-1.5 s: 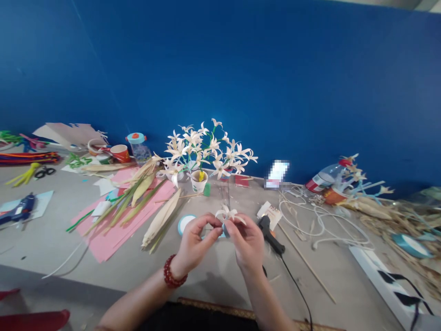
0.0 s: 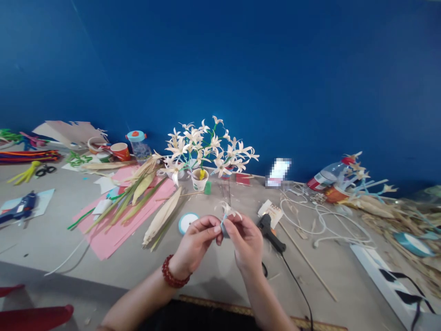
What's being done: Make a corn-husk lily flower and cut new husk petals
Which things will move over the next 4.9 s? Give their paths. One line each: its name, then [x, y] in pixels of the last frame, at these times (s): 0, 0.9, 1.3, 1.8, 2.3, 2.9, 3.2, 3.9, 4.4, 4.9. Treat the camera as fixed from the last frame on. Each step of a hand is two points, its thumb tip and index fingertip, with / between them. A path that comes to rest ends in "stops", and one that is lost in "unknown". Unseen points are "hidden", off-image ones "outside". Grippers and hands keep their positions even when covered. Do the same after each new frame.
corn-husk lily flower: [227, 213] [227, 215] [227, 215] [226, 213] [225, 214] [217, 215] [216, 216] stops
light blue ribbon: [224, 229] [221, 229] [224, 240] [223, 231] [225, 238] [209, 234] [211, 234] [215, 233] [212, 233] [220, 238]
left hand: [221, 226]/[220, 230] [220, 228]/[218, 230] [218, 234]/[220, 235] [219, 226]/[218, 230] [218, 232]/[219, 234] [214, 219]/[212, 222] [215, 219]/[211, 224] [215, 220]/[214, 220] [215, 222]/[214, 221] [217, 223]/[212, 227]
right hand: [226, 221]/[227, 226] [223, 220]/[223, 227] [222, 225]/[224, 225] [224, 221]/[224, 226] [220, 224]/[222, 226] [217, 223]/[222, 233] [217, 223]/[221, 232] [216, 224]/[219, 228] [216, 223]/[221, 233] [218, 227]/[221, 233]

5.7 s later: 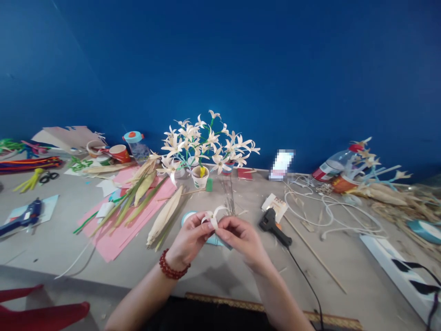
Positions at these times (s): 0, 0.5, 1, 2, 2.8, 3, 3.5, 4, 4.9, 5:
light blue ribbon: [214, 240] [212, 236] [218, 250] [213, 236] [217, 249] [213, 238] [220, 250] [215, 239] stops

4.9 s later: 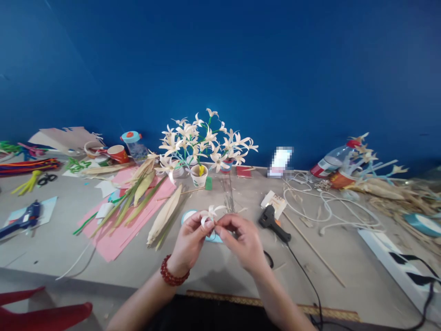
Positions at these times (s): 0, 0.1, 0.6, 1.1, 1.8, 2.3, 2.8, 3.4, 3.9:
light blue ribbon: [214, 237] [213, 235] [220, 250] [214, 235] [219, 245] [218, 246] [218, 245] [219, 247] [217, 243]

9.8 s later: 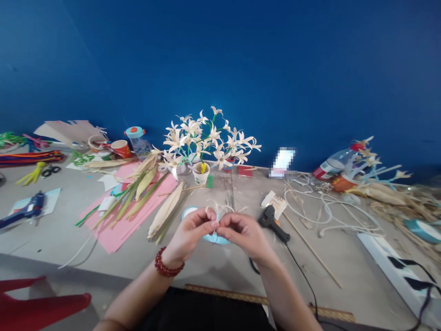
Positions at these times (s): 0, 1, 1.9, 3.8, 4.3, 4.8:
corn-husk lily flower: [218, 212] [216, 210] [214, 213] [179, 243] [181, 254] [184, 267]
light blue ribbon: [216, 238] [215, 240] [215, 238] [215, 250] [218, 249] [222, 247]
black hot glue gun: [272, 223] [272, 223] [272, 223] [272, 223] [272, 220] [292, 211]
left hand: [218, 222]/[214, 223] [217, 220]/[215, 224] [217, 225]/[216, 228] [197, 229]/[193, 233] unknown
right hand: [217, 229]/[221, 233] [216, 228]/[220, 231] [216, 232]/[222, 236] [237, 265]/[228, 256] [274, 230]/[275, 219] [294, 213]/[284, 213]

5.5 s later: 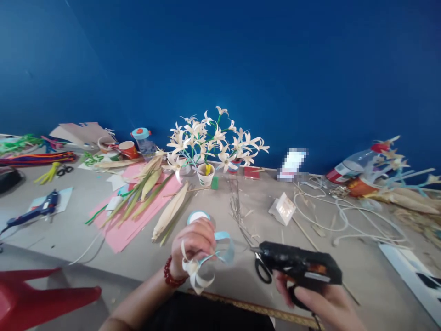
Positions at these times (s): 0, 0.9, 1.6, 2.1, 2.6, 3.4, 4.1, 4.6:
corn-husk lily flower: hidden [194, 280] [194, 281] [193, 282] [193, 284] [194, 282] [265, 302] [268, 301]
light blue ribbon: hidden [223, 238] [223, 238] [223, 239] [223, 243] [223, 249] [261, 284] [263, 283]
black hot glue gun: [300, 265] [263, 276] [263, 278] [261, 278] [263, 281] [279, 256] [266, 241] [265, 244]
right hand: [294, 284]/[280, 277] [254, 289]/[256, 290] [253, 287]/[258, 295] [252, 287]/[255, 292] [257, 288]/[259, 295] [268, 270]/[259, 268] [260, 252]/[258, 256] [260, 254]/[258, 257]

